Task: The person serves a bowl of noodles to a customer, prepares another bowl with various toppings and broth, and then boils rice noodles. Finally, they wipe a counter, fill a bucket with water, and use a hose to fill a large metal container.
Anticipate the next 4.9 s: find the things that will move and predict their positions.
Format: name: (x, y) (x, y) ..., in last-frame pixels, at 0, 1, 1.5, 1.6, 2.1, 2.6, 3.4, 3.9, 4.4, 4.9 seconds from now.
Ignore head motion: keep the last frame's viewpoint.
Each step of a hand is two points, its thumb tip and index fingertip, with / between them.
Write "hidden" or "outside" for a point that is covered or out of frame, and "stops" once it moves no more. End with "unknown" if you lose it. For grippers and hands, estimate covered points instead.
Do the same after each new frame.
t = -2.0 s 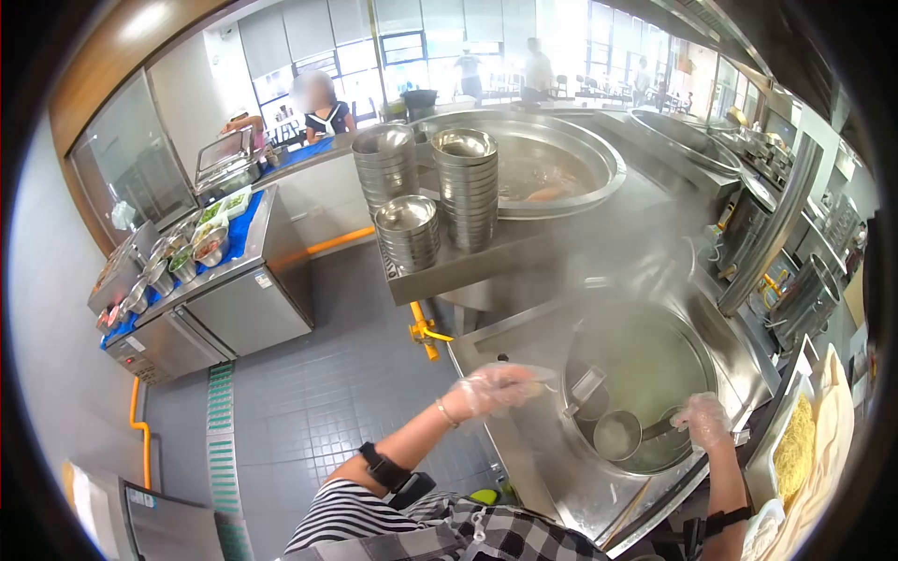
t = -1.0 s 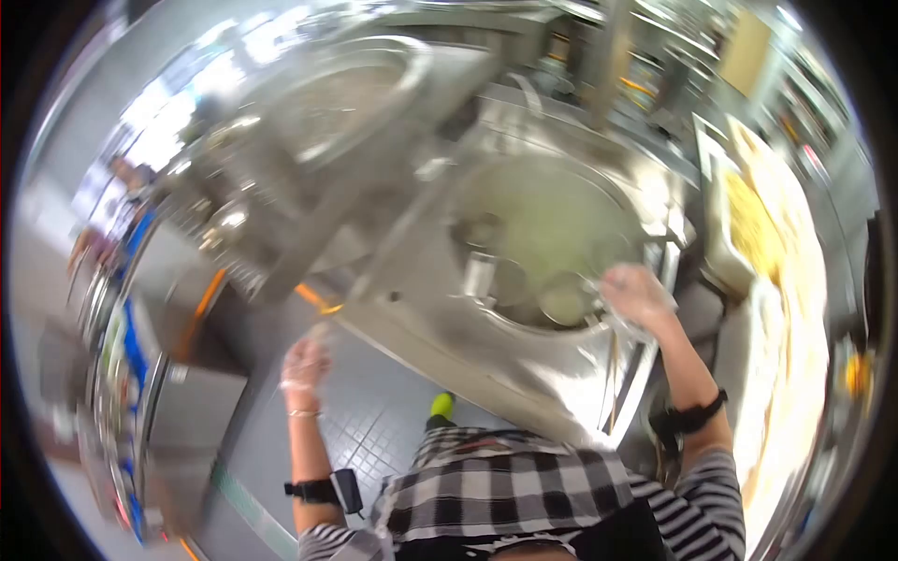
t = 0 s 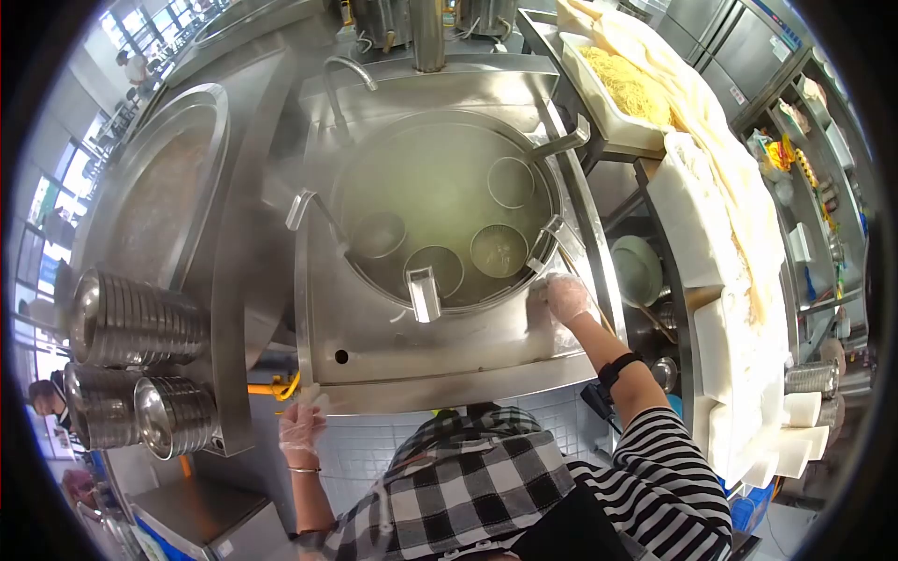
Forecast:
short stack of steel bowls: (175, 417) (175, 417) (175, 417) (173, 413) (177, 407) (107, 428) (80, 289) (80, 301) stops
steel serving bowl: (154, 418) (154, 418) (154, 418) (153, 417) (156, 414) (85, 453) (50, 291) (50, 275) hidden (315, 412)
left hand: (304, 402)/(309, 402) (309, 450)/(314, 451) (180, 469)/(188, 465) (162, 452)/(168, 450) (140, 438)/(148, 413) unknown
right hand: (552, 295)/(553, 290) (554, 401)/(550, 393) (490, 376)/(485, 368) (458, 407)/(452, 400) (205, 424)/(180, 374) (130, 465)/(89, 428) (64, 326)/(57, 272) (293, 249)/(334, 156) (548, 224)/(555, 214) (573, 329)/(576, 335)

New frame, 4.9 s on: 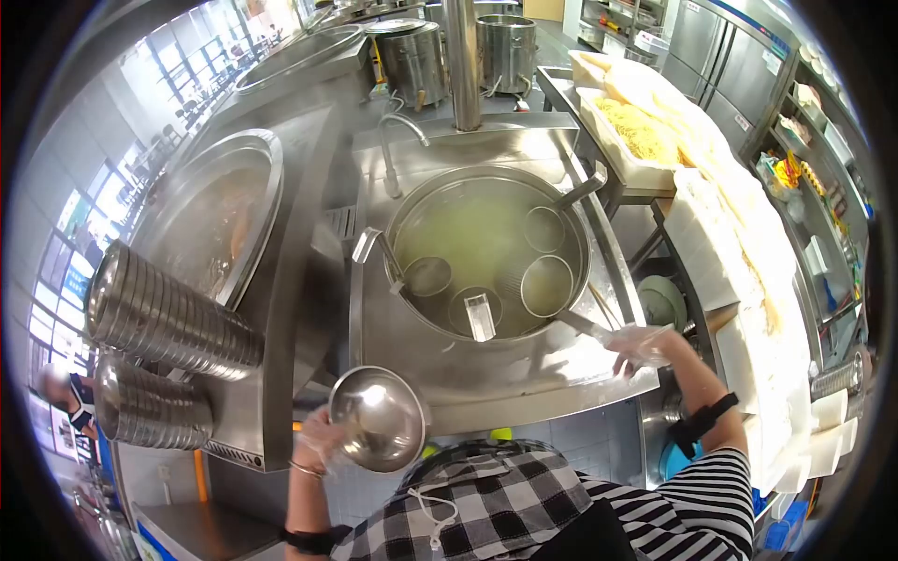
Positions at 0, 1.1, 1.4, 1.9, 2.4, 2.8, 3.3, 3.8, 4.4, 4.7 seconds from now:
perforated steel noodle basket: (547, 285) (528, 284) (536, 297) (540, 291) (545, 289) (571, 197) (550, 275) hidden hidden hidden
steel serving bowl: (376, 418) (502, 410) (500, 401) (519, 385) (555, 363) (541, 344) (456, 437) outside outside outside
portion of white rice noodles: (544, 290) (537, 296) (542, 300) (549, 309) (543, 329) (538, 346) (455, 438) outside outside outside
left hand: (350, 425)/(346, 413) (480, 437)/(483, 427) (467, 417)/(477, 410) (493, 398)/(496, 386) (531, 360)/(519, 343) (518, 369)/(509, 337) (439, 468)/(421, 423) outside outside outside
right hand: (605, 343)/(608, 351) (574, 384)/(565, 380) (582, 379)/(586, 390) (590, 399)/(593, 405) (601, 396)/(606, 376) (615, 367)/(605, 352) (605, 319)/(605, 323) (321, 491)/(303, 480) outside outside

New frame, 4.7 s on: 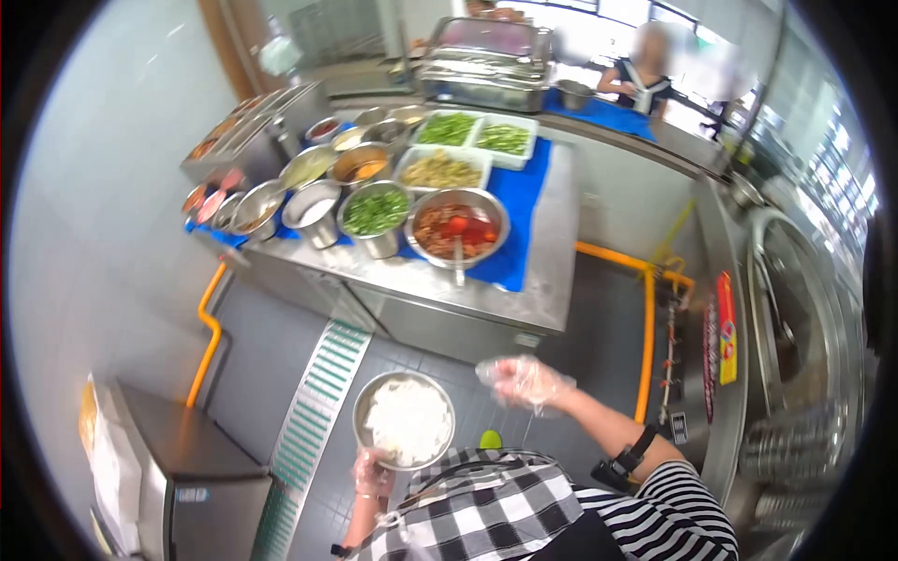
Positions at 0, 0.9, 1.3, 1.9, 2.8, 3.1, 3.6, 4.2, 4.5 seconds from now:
steel serving bowl: (404, 421) (317, 241) (333, 223) (301, 208) (333, 156) (293, 168) (207, 237) (193, 220) (191, 209)
portion of white rice noodles: (407, 421) (316, 242) (330, 223) (299, 208) (330, 158) (290, 177) (200, 244) (189, 226) (187, 214)
handful of chopped scallions: hidden (360, 199) (342, 220) (308, 206) (340, 152) (297, 172) hidden hidden hidden
bunch of green cilantro stems: hidden hidden hidden (447, 134) (382, 92) (283, 150) (198, 221) (197, 209) (192, 207)
left hand: (389, 464)/(384, 452) (290, 252)/(303, 239) (301, 235)/(308, 226) (281, 220)/(278, 217) (307, 166)/(314, 164) (271, 179)/(279, 174) (193, 252)/(198, 245) (180, 233)/(186, 225) (177, 219)/(186, 211)
right hand: (495, 388)/(488, 378) (352, 206)/(358, 207) (392, 139)/(396, 143) (444, 137)/(451, 136) (386, 84)/(388, 83) (291, 140)/(290, 135) (197, 246)/(187, 243) (186, 204)/(182, 205) (184, 189)/(185, 187)

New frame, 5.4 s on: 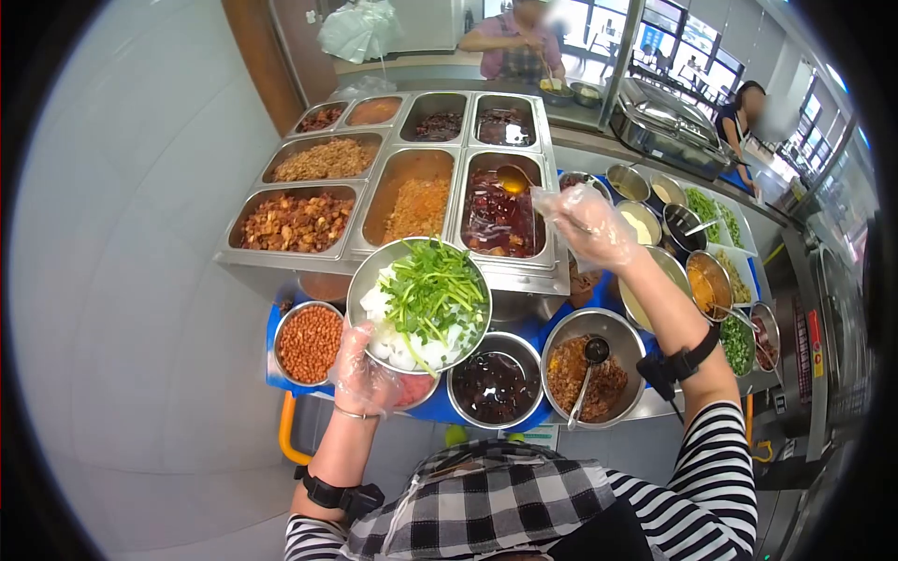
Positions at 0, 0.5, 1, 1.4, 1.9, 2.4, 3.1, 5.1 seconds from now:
steel serving bowl: (418, 304) (435, 282) (457, 250) (460, 232) (446, 245) (440, 249) (445, 247) (455, 241)
portion of white rice noodles: (410, 325) (425, 302) (449, 270) (449, 251) (437, 266) (431, 268) (435, 267) (448, 266)
bunch of green cilantro stems: (429, 289) (446, 267) (467, 235) (468, 220) (456, 234) (452, 236) (455, 234) (443, 229)
small steel sauce ladle: (526, 185) (523, 194) (531, 184) (541, 189) (546, 208) (539, 210) (545, 215) (529, 243)
scoop of red braised meat: hidden (498, 189) (510, 177) (518, 186) (520, 205) (514, 206) (521, 212) (473, 235)
left hand: (366, 325)/(382, 301) (387, 300)/(394, 275) (422, 268)/(422, 247) (433, 248)/(417, 234) (416, 260)/(412, 241) (408, 267)/(405, 250) (407, 257)/(418, 245) (426, 264)/(419, 246)
right hand: (555, 213)/(543, 201) (569, 174)/(560, 175) (599, 171)/(587, 172) (604, 175)/(592, 175) (577, 210)/(568, 213) (611, 193)/(602, 193) (614, 197)/(601, 198) (595, 326)/(584, 310)

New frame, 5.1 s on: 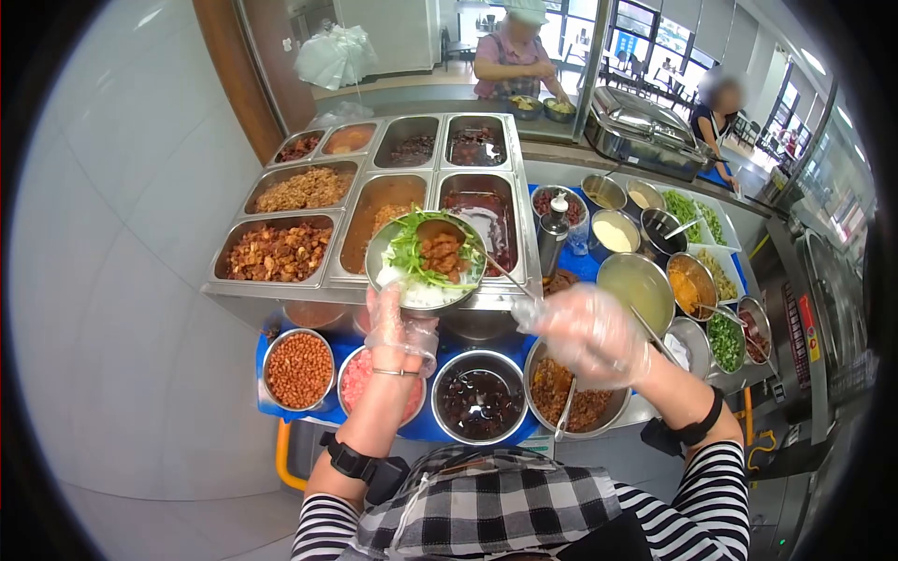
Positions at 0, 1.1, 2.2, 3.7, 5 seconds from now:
steel serving bowl: (425, 261) (725, 348) (725, 268) (819, 331) (823, 270)
portion of white rice noodles: (420, 286) (704, 378) (718, 285) (817, 338) (822, 270)
bunch of green cilantro stems: (413, 250) (718, 319) (715, 257) (817, 331) (823, 275)
scoop of red braised meat: (442, 254) (737, 362) (735, 275) (822, 340) (825, 277)
handful of pickled greens: hidden hidden (721, 267) (817, 323) (822, 265)
left hand: (397, 285)/(392, 268) (702, 353)/(702, 344) (718, 273)/(706, 267) (820, 328)/(814, 321) (823, 261)/(820, 261)
right hand: (558, 333)/(545, 318) (725, 423)/(717, 420) (730, 273)/(726, 267) (833, 333)/(831, 335) (840, 334)/(839, 334)

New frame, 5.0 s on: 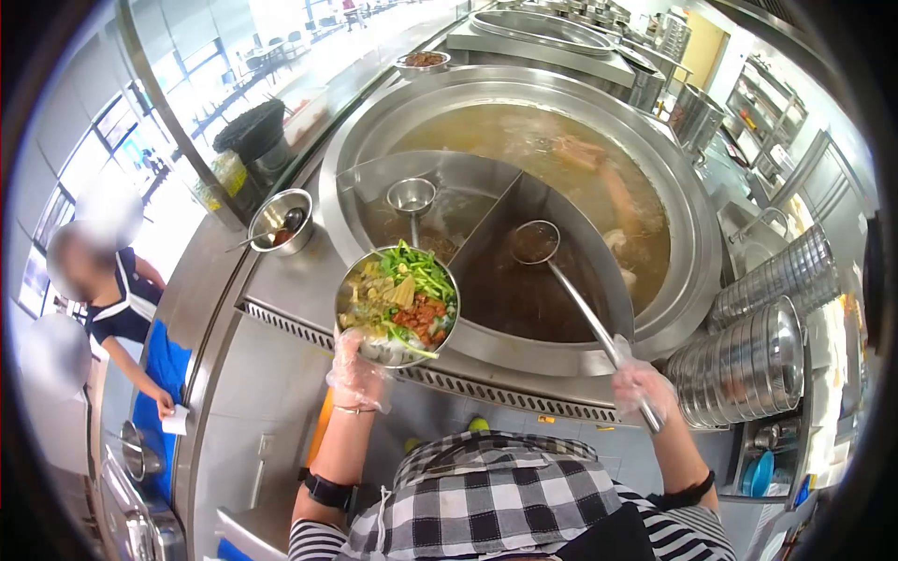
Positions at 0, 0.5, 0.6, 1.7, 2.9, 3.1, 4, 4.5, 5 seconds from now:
steel serving bowl: (397, 306) (444, 237) (449, 235) (384, 249) (178, 335) stops
bunch of green cilantro stems: (420, 271) (469, 216) (475, 216) (412, 225) (180, 320) (179, 322) (179, 322) hidden hidden
scoop of red braised meat: (421, 318) (463, 251) (467, 249) (404, 262) (181, 328) (181, 329) (181, 329) hidden hidden
handful of pickled greens: (379, 296) (436, 226) (441, 224) (370, 239) (172, 339) (176, 339) (176, 339) hidden hidden
long steel broth ladle: (568, 288) (539, 246) (520, 237) (533, 292) (392, 232) (392, 232) (392, 232) hidden hidden
white paper ticket: (174, 419) (174, 419) (174, 419) (174, 419) (174, 419) (171, 388) (227, 492) outside hidden
steel bowl with orange sauce: (282, 223) (282, 223) (282, 223) (282, 223) (282, 223) (282, 223) (232, 292) (232, 517) outside
small ladle with dark scoop: (285, 223) (285, 223) (285, 223) (285, 223) (285, 223) (285, 223) (237, 298) (241, 517) outside
left hand: (358, 332)/(358, 313) (409, 242)/(409, 225) (415, 239)/(414, 223) (344, 261)/(349, 249) (174, 353)/(171, 349) (171, 383)/(179, 375) (218, 486)/(222, 490) outside unknown
right hand: (625, 372)/(621, 375) (647, 440)/(623, 441) (627, 457)/(605, 444) (587, 412)/(566, 393) (245, 353)/(251, 352) (267, 251)/(265, 260) (250, 306)/(255, 309) (257, 513)/(257, 512) outside

